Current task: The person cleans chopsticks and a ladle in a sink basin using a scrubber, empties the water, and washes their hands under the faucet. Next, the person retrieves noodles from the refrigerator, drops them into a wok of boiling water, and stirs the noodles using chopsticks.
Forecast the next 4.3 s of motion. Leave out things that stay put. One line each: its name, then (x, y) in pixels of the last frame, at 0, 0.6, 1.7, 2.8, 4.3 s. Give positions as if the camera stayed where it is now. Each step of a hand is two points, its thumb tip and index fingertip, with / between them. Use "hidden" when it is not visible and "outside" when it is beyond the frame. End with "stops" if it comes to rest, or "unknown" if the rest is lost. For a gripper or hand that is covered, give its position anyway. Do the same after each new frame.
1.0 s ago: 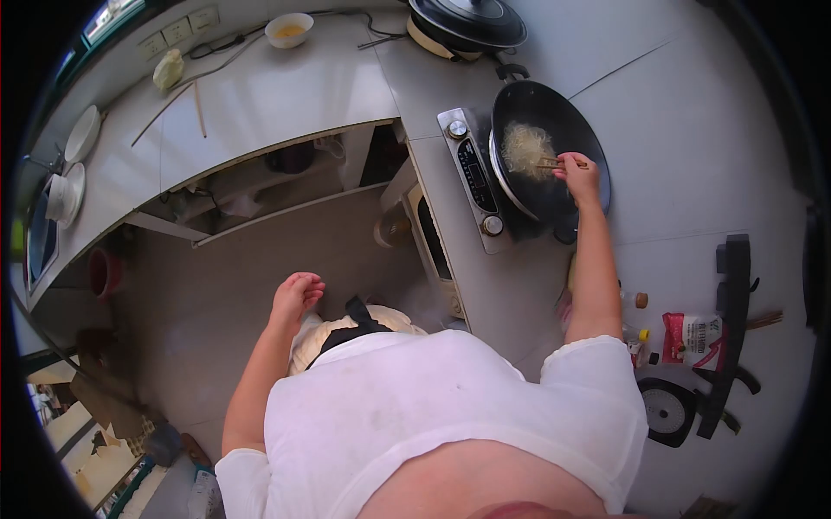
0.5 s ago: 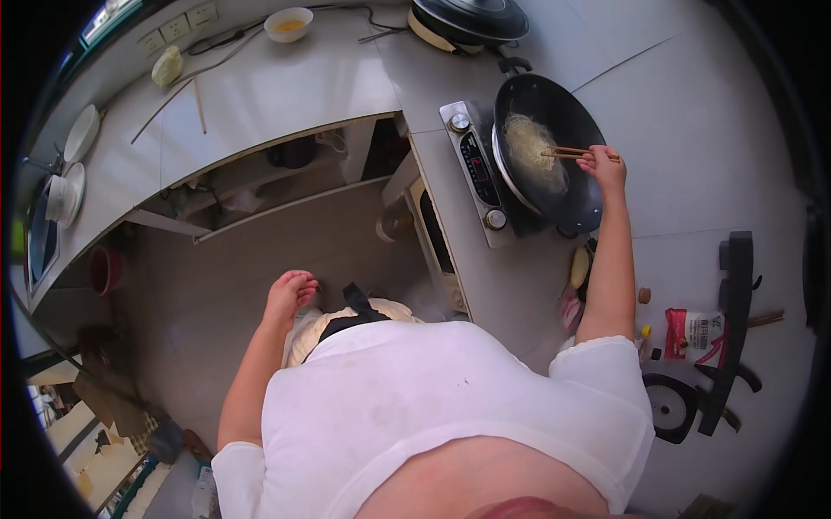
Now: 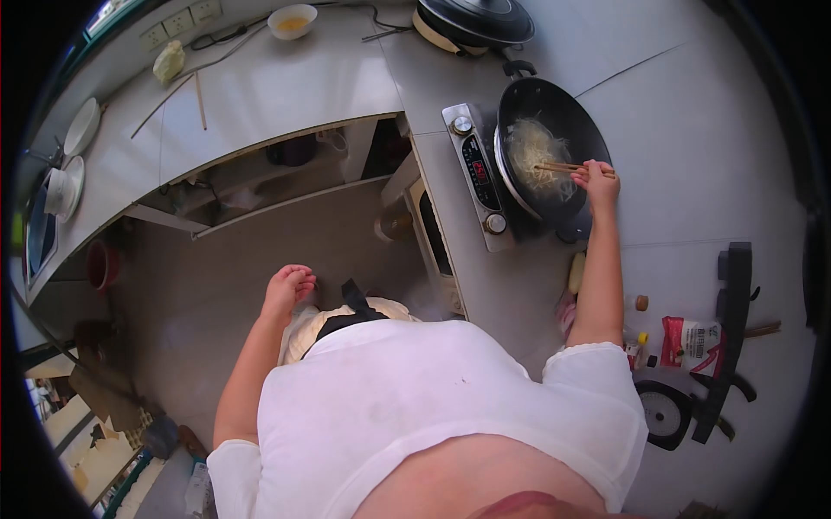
left hand: (302, 273)/(308, 272) (306, 276)/(312, 275) (304, 282)/(310, 280) (307, 288)/(313, 287) (318, 289)/(324, 289)
right hand: (589, 160)/(582, 164) (597, 165)/(588, 166) (579, 163)/(574, 166) (571, 155)/(567, 158) (577, 144)/(573, 147)

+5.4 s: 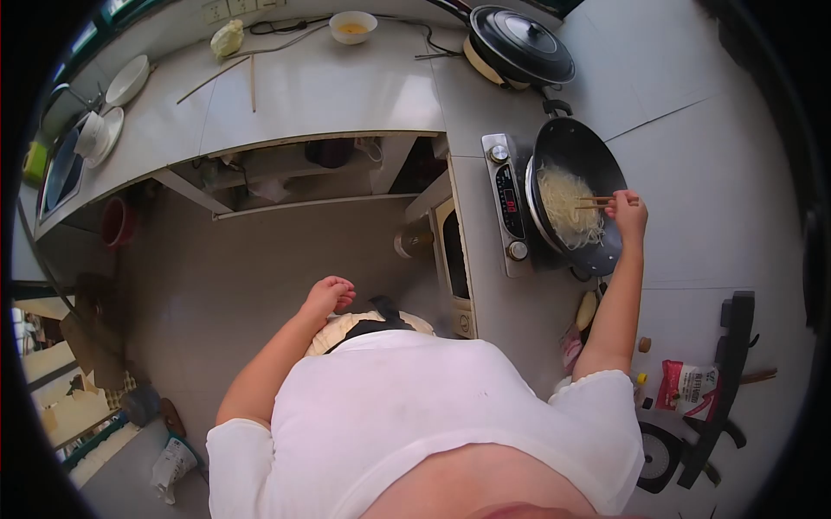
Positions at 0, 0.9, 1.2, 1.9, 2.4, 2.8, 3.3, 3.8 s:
pair of wooden chopsticks: (604, 202) (595, 211) (594, 212) (596, 209) (593, 204) (585, 209) (605, 246) (389, 250)
left hand: (346, 287)/(351, 288) (350, 290)/(355, 291) (347, 291)/(352, 292) (343, 296)/(348, 296) (351, 297)/(356, 299) (354, 298)/(360, 300) (365, 300)/(371, 302) (391, 222)/(417, 237)
right hand: (618, 192)/(614, 194) (610, 205)/(603, 206) (608, 204)/(603, 207) (611, 197)/(605, 198) (605, 200)/(598, 199) (593, 200)/(587, 202) (621, 237)/(614, 237) (413, 285)/(407, 276)

